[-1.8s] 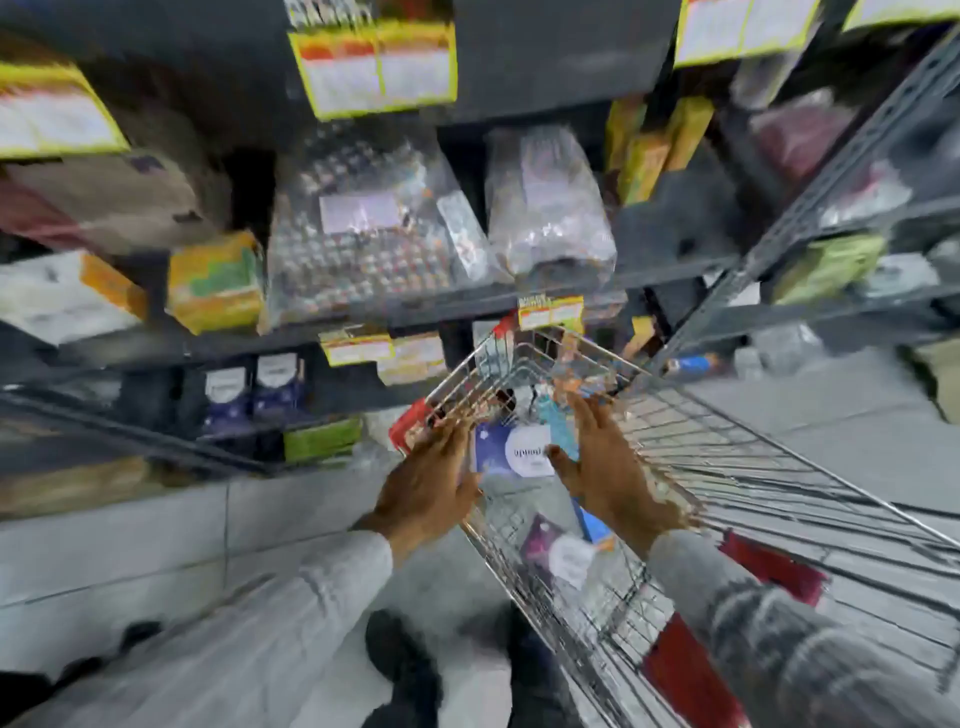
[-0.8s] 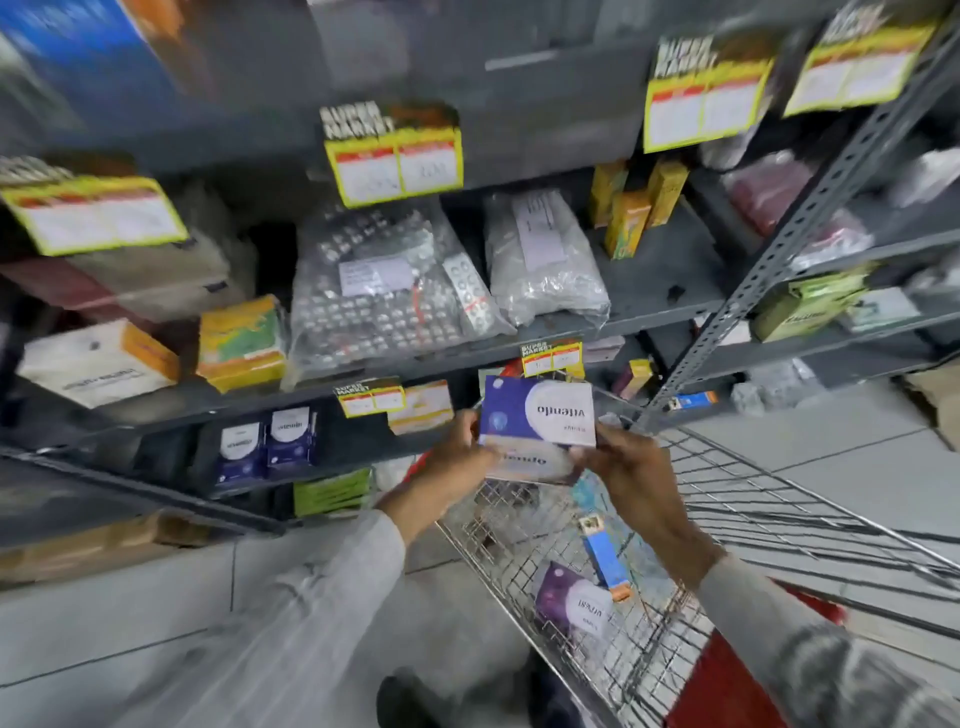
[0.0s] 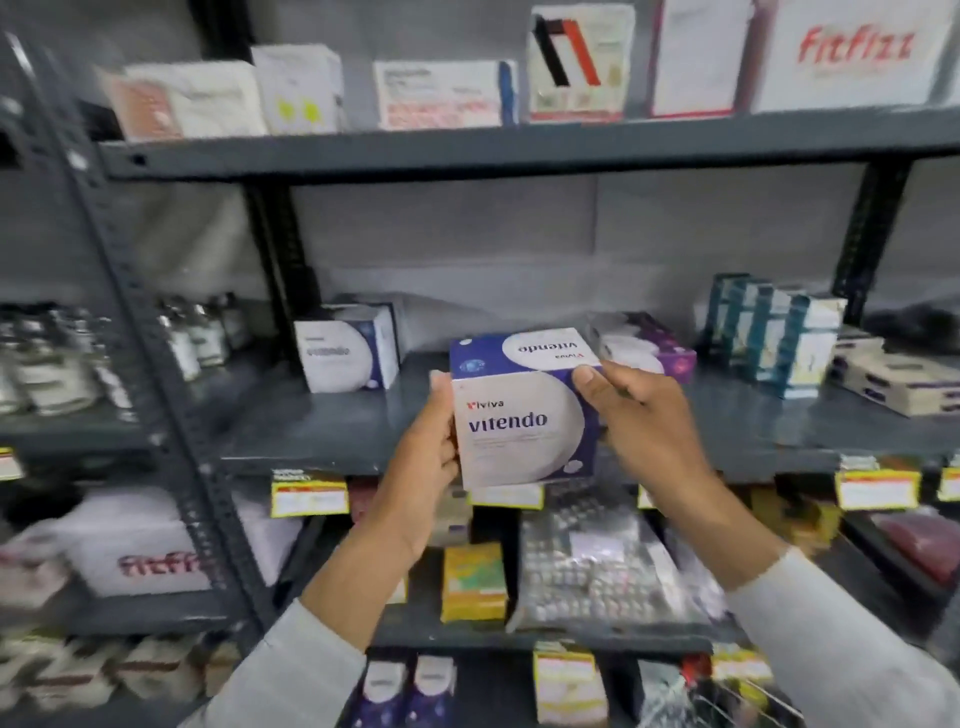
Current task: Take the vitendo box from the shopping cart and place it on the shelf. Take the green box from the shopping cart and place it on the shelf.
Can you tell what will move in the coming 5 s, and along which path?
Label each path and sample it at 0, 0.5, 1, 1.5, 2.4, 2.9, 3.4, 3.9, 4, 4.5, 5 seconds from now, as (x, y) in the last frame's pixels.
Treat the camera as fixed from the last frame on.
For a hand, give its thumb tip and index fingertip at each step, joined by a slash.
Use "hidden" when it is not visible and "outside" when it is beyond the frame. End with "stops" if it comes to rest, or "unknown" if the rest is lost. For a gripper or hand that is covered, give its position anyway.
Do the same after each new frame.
white and navy vitendo box: (525, 408) (349, 380) (326, 385) stops
teal green and white box: outside outside outside outside outside outside (820, 565) (831, 350) (831, 355) (838, 361) (838, 361)
left hand: (447, 380)/(497, 390) (250, 324)/(317, 341) (264, 380)/(280, 371) outside/(645, 694) outside outside (710, 543)/(699, 492) (659, 429)/(625, 410) (659, 428)/(625, 409) (671, 453)/(649, 413) outside
right hand: (583, 369)/(565, 364) (366, 368)/(355, 349) (425, 402)/(422, 367) (720, 705)/(705, 683) outside outside (832, 614)/(830, 565) (828, 380)/(836, 353) (830, 383)/(840, 359) (867, 408)/(881, 379) outside

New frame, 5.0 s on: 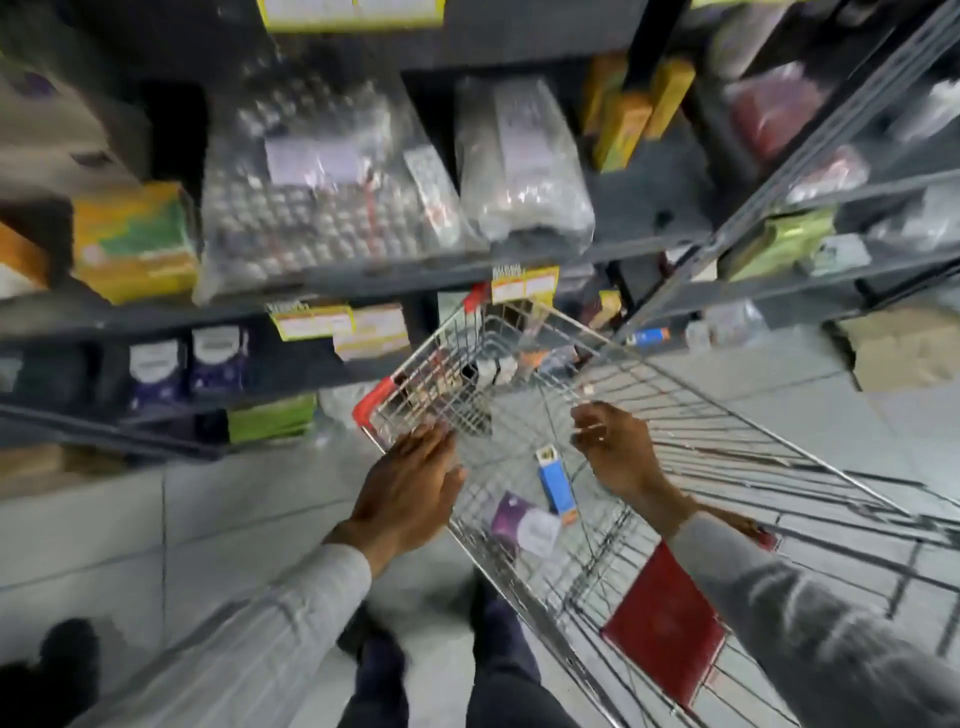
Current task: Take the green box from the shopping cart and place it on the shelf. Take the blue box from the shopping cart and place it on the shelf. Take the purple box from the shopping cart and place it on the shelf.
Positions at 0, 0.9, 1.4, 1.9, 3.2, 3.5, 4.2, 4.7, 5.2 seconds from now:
blue and orange Vivalyn box: (557, 483) (549, 452) outside outside hidden hidden outside stops
purple and white virest box: (525, 525) (525, 525) (525, 525) (525, 525) (525, 525) (518, 525) (550, 267) outside outside
left hand: (461, 465)/(451, 426) (470, 478)/(458, 425) outside outside (454, 470)/(452, 432) (456, 471)/(451, 435) (353, 176)/(291, 18) outside outside
right hand: (578, 441)/(572, 422) (560, 483)/(559, 460) (302, 56)/outside outside (533, 557)/(538, 494) (533, 553)/(536, 504) (583, 352)/(624, 206) outside outside

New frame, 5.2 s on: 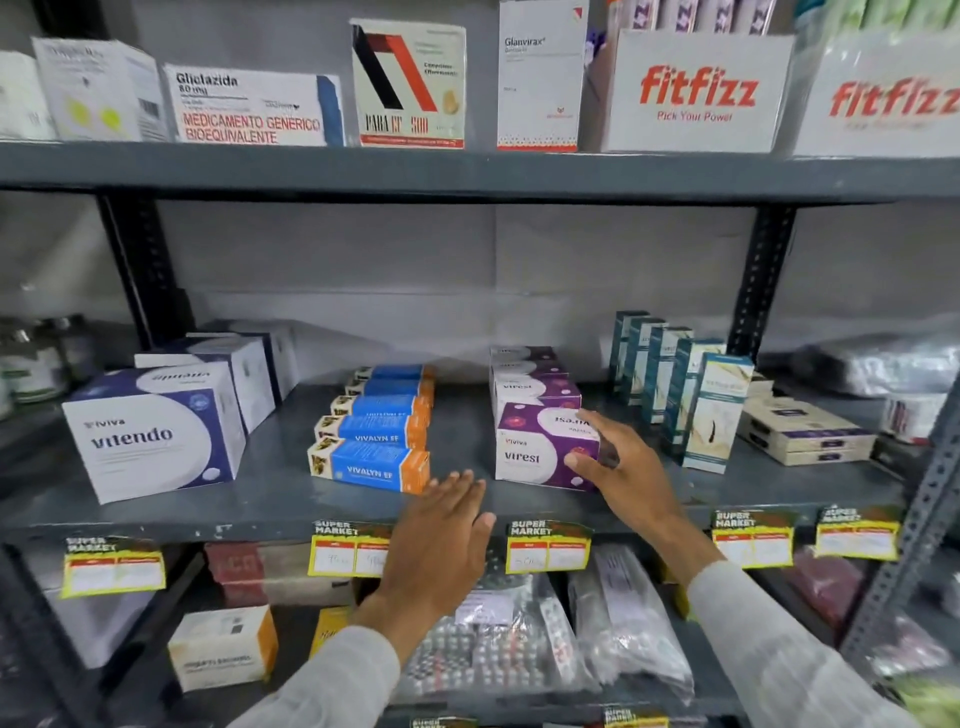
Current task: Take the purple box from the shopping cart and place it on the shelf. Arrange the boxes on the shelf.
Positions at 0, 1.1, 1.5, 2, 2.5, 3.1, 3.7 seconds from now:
blue and orange Vivalyn box: (369, 464) (369, 464) (369, 464) (369, 464) (369, 464) (357, 458) (332, 461)
left hand: (488, 511)/(480, 476) (490, 510)/(480, 476) (488, 510)/(479, 474) (490, 508)/(480, 472) (328, 510)/(332, 481) (232, 519)/(239, 494) (55, 476)/(49, 452)
right hand: (569, 454)/(581, 413) (663, 443)/(742, 422) (697, 442)/(742, 424) (696, 449)/(745, 425) (564, 422)/(564, 408) (395, 469)/(392, 445) (286, 444)/(289, 416)

